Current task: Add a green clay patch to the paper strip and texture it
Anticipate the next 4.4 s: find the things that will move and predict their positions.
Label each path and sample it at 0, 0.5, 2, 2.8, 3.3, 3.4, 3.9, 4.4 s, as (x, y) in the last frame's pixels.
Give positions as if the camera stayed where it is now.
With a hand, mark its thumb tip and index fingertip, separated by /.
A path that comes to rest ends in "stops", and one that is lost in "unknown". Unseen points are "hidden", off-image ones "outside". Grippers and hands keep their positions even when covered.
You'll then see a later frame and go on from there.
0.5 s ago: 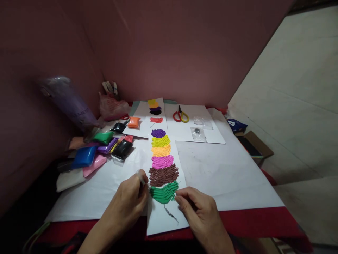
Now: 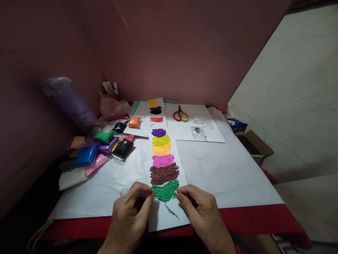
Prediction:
clear plastic fork: (138, 193) (150, 195) (143, 194) (149, 199) (146, 196) (146, 196) (145, 193) (143, 193)
left hand: (149, 193)/(153, 196) (158, 193)/(161, 199) (146, 194)/(148, 199) (154, 198)/(158, 204) (148, 197)/(151, 204) (147, 196)/(150, 204) (151, 192)/(153, 198) (154, 193)/(153, 200)

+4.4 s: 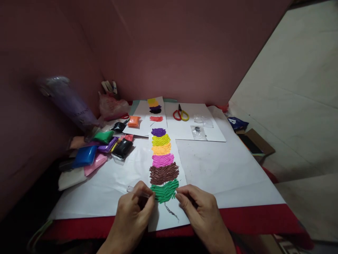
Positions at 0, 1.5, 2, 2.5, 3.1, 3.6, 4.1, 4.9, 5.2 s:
clear plastic fork: (143, 193) (147, 197) (142, 194) (149, 198) (146, 198) (140, 195) (140, 193) (137, 188) (135, 197)
left hand: (153, 193)/(152, 200) (153, 198)/(155, 205) (146, 197)/(148, 204) (155, 199)/(157, 205) (151, 198)/(152, 206) (146, 196)/(147, 203) (148, 194)/(148, 201) (144, 190)/(144, 195) (147, 195)/(147, 203)

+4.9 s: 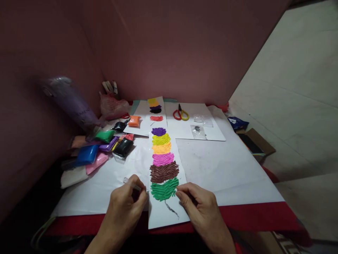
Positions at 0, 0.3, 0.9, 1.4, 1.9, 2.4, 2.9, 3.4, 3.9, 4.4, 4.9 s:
clear plastic fork: (137, 186) (136, 194) (144, 196) (139, 193) (149, 198) (153, 198) (145, 197) (137, 186) (138, 182) (140, 180) (139, 178)
left hand: (145, 188)/(144, 193) (148, 193)/(147, 200) (150, 197)/(152, 204) (144, 195)/(146, 201) (156, 197)/(158, 201) (157, 198)/(162, 202) (149, 196)/(152, 203) (147, 185)/(146, 192) (148, 182)/(148, 188) (148, 182)/(147, 189) (146, 180)/(147, 186)

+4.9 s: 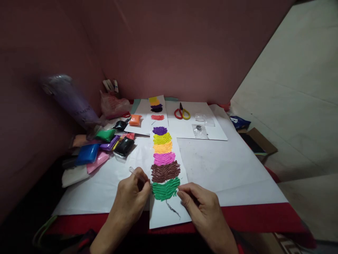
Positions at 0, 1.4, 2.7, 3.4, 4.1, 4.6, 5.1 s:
clear plastic fork: (140, 178) (187, 201) (179, 180) (181, 179) (180, 180) (181, 179) (187, 179)
left hand: (147, 180)/(148, 185) (169, 217)/(165, 217) (160, 206)/(158, 221) stops
right hand: (180, 190)/(178, 199) (180, 200)/(176, 209) (171, 181)/(170, 185) (175, 179)/(172, 182) (172, 181)/(170, 185) (175, 179)/(173, 182) (178, 177)/(176, 180)

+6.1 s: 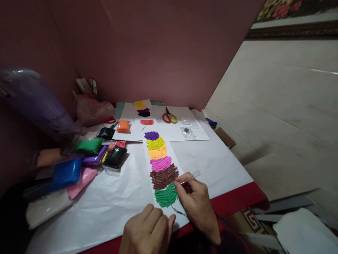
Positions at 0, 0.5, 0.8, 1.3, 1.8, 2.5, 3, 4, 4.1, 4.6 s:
clear plastic fork: (184, 181) (191, 180) (189, 180) (193, 180) (194, 198) (190, 199) (193, 196) (190, 199) (189, 199) (194, 193)
right hand: (177, 181)/(175, 184) (181, 179)/(180, 183) (181, 179)/(179, 184) (185, 178)/(183, 183) (183, 195)/(181, 198) (185, 193)/(179, 198) (187, 191)/(182, 197) (184, 197)/(179, 203) (185, 197)/(179, 202) (189, 191)/(184, 196)

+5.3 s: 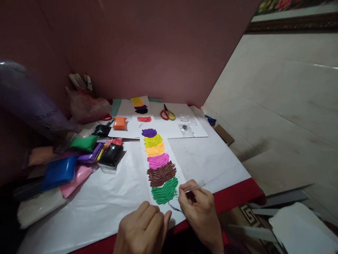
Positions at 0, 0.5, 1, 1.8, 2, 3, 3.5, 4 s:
clear plastic fork: (189, 190) (189, 192) (189, 190) (190, 191) (191, 192) (192, 189) (192, 187) (195, 184)
right hand: (183, 188)/(178, 193) (180, 191)/(178, 196) (183, 188)/(178, 192) (184, 189)/(179, 195) (183, 192)/(180, 197) (183, 188)/(181, 194) (185, 185)/(182, 190) (186, 182)/(184, 185)

